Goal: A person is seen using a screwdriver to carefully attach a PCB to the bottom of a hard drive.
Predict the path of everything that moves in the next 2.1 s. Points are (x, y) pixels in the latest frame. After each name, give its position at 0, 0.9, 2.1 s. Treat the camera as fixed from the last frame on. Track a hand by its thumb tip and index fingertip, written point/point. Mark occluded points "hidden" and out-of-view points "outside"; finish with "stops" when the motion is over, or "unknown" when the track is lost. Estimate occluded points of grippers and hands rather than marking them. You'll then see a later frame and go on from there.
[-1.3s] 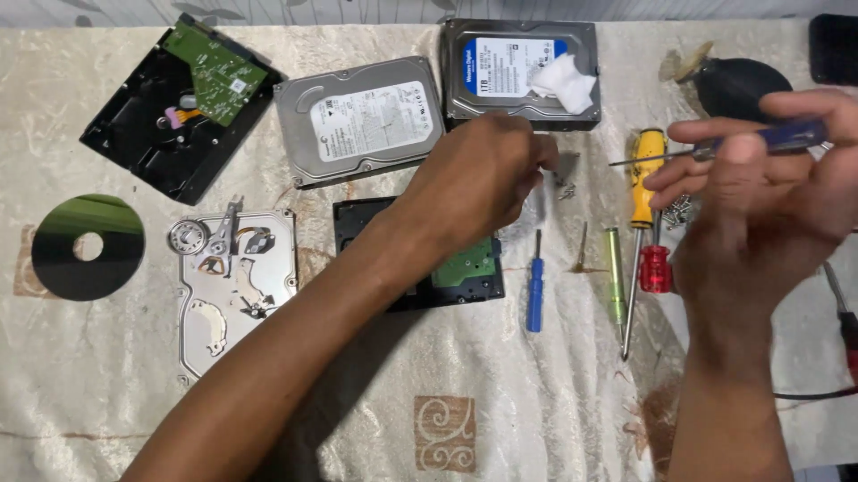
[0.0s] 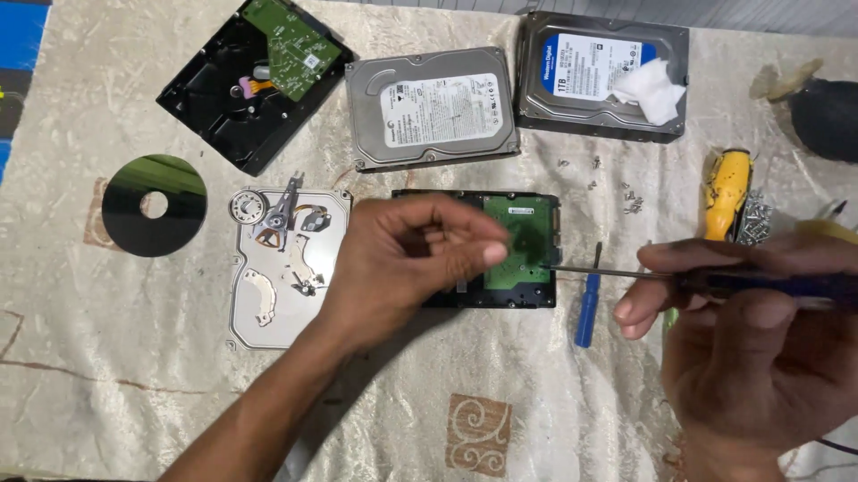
screwdriver with dark blue translucent handle: (711, 280) (645, 323) (607, 329)
left hand: (499, 254)/(497, 241) (501, 294)/(494, 272) (491, 298)/(501, 285)
right hand: (771, 300)/(770, 263) (652, 326)/(683, 311) (590, 324)/(611, 320)

